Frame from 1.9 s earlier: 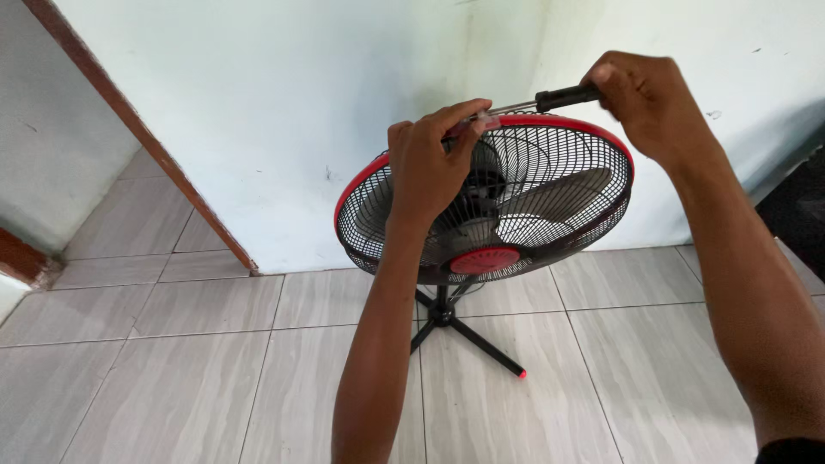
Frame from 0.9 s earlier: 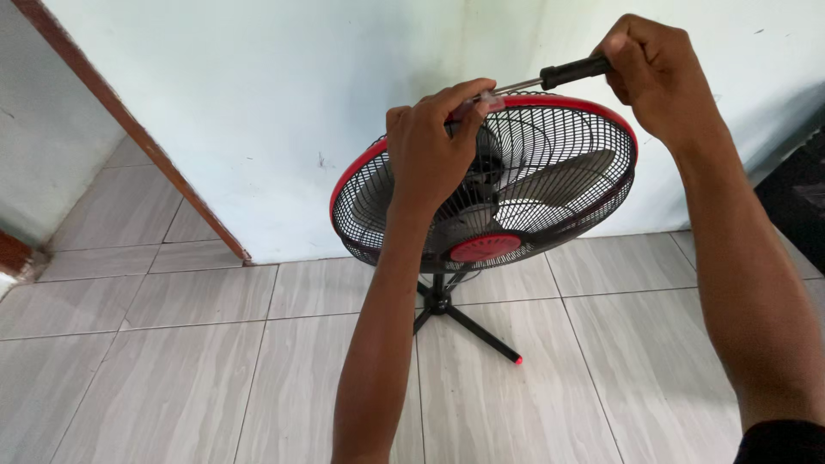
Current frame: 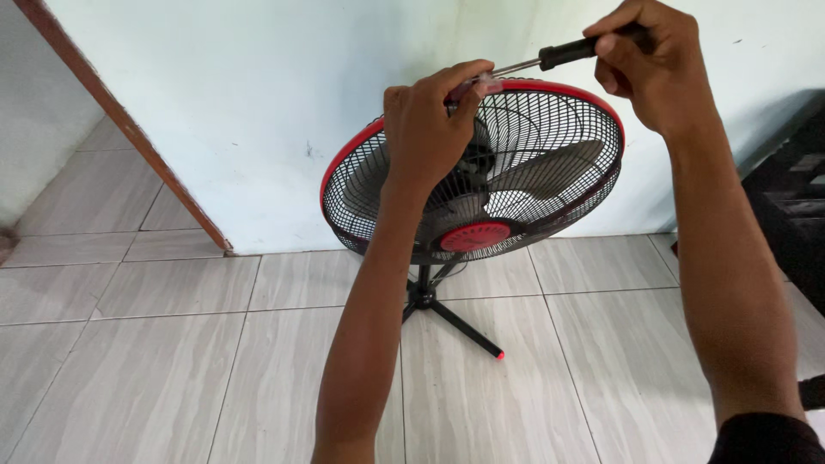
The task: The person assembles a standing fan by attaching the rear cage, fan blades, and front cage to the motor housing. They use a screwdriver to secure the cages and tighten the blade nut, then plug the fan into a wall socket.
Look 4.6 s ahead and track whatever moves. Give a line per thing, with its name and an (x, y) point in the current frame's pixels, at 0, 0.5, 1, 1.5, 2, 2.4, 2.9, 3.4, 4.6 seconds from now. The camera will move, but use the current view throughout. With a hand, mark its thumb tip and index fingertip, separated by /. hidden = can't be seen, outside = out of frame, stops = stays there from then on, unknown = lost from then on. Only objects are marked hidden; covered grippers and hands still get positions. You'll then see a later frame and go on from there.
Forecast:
black-handled screwdriver: (558, 55) (551, 64) (554, 63) (554, 62) (548, 61) (542, 57) (541, 56) (549, 72) (549, 70)
right hand: (596, 29)/(588, 36) (587, 39)/(578, 55) (589, 41)/(581, 45) (586, 47)/(581, 59) (577, 38)/(567, 55) (570, 60)/(570, 48) (573, 53)/(574, 46) (578, 53)/(570, 71) (569, 77)/(573, 62)

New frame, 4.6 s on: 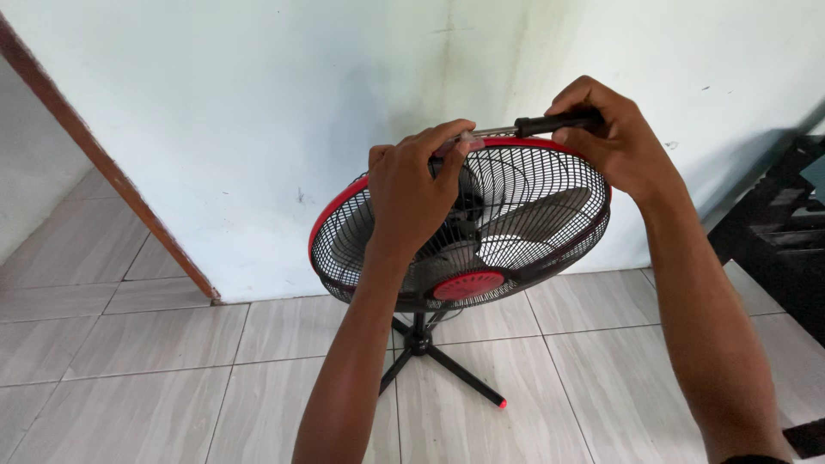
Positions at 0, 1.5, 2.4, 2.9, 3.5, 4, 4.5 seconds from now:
black-handled screwdriver: (532, 126) (534, 123) (548, 143) (528, 166) (520, 174) (440, 83) (381, 56)
left hand: (467, 144)/(470, 126) (467, 143)/(473, 126) (471, 142)/(470, 118) (487, 182)/(491, 168) (485, 169)/(482, 154) (415, 93)/(417, 83) (377, 57)/(388, 64)
right hand: (552, 133)/(554, 119) (561, 106)/(563, 131) (577, 125)/(570, 139) (561, 156)/(557, 159) (546, 186)/(528, 170) (466, 78)/(451, 73) (395, 55)/(392, 56)

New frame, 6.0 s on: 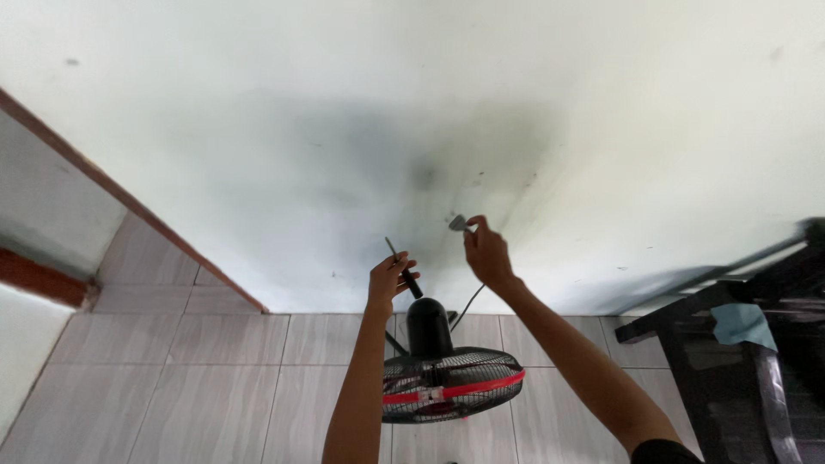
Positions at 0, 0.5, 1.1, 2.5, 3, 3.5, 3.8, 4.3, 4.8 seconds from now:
black-handled screwdriver: (405, 269) (447, 161) (460, 86) (417, 187) (416, 275) (405, 357) (378, 421) (360, 436) (357, 426)
grey power cord with plug: (478, 287) (517, 209) (492, 149) (507, 154) stops
left hand: (404, 258)/(406, 254) (445, 139)/(448, 143) (463, 61)/(467, 67) (415, 169)/(422, 161) (422, 277)/(427, 267) (420, 369)/(424, 351) (394, 432)/(400, 409) (376, 445)/(388, 423) (373, 432)/(385, 414)
right hand: (467, 233)/(470, 227) (542, 76)/(552, 76) outside (506, 103)/(516, 97) (525, 265)/(520, 243) (552, 378)/(541, 329) outside/(545, 392) outside/(528, 423) outside/(538, 404)

